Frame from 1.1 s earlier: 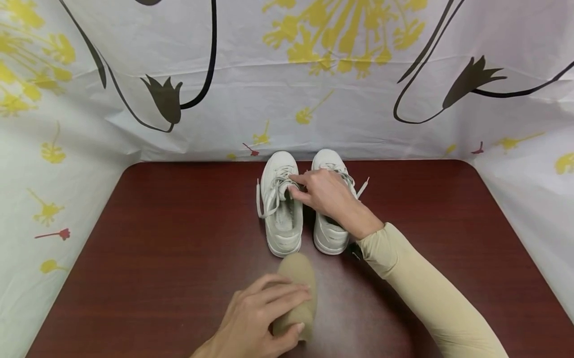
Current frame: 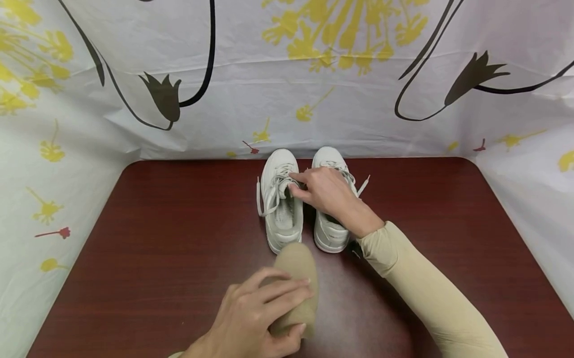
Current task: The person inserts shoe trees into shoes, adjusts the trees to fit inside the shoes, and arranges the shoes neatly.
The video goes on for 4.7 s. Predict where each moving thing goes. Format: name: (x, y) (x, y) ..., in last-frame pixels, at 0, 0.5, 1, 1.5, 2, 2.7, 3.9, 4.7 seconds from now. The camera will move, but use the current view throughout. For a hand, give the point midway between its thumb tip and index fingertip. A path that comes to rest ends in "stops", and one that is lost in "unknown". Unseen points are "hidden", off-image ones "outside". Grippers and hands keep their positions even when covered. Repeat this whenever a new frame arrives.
tan cardboard shoe tree: (293, 289) (292, 286) (286, 269) (283, 255) (282, 245) (284, 243) (284, 232) (286, 224)
left hand: (313, 307) (310, 304) (303, 283) (298, 263) (298, 248) (300, 242) (300, 225) (301, 217)

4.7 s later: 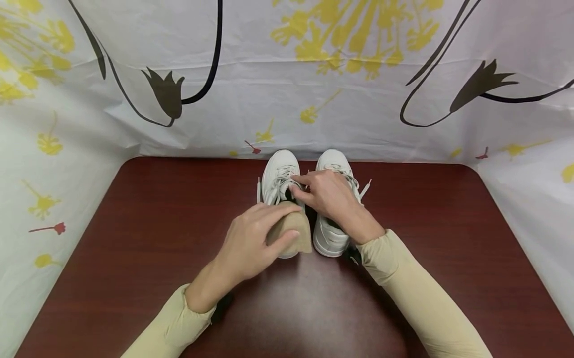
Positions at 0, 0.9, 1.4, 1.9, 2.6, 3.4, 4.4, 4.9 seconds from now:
tan cardboard shoe tree: (289, 228) (288, 223) (288, 222) (288, 218) (286, 215) stops
left hand: (304, 221) (304, 217) (302, 214) (301, 210) (298, 205) (293, 212) stops

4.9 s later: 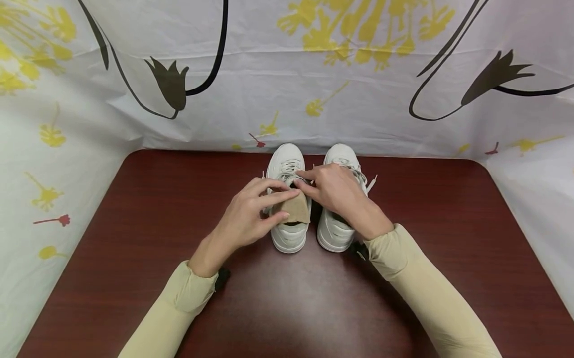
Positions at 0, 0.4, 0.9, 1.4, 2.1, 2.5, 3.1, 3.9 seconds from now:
left hand: (300, 205) (300, 203) (299, 203) (296, 200) (295, 200) (295, 199) stops

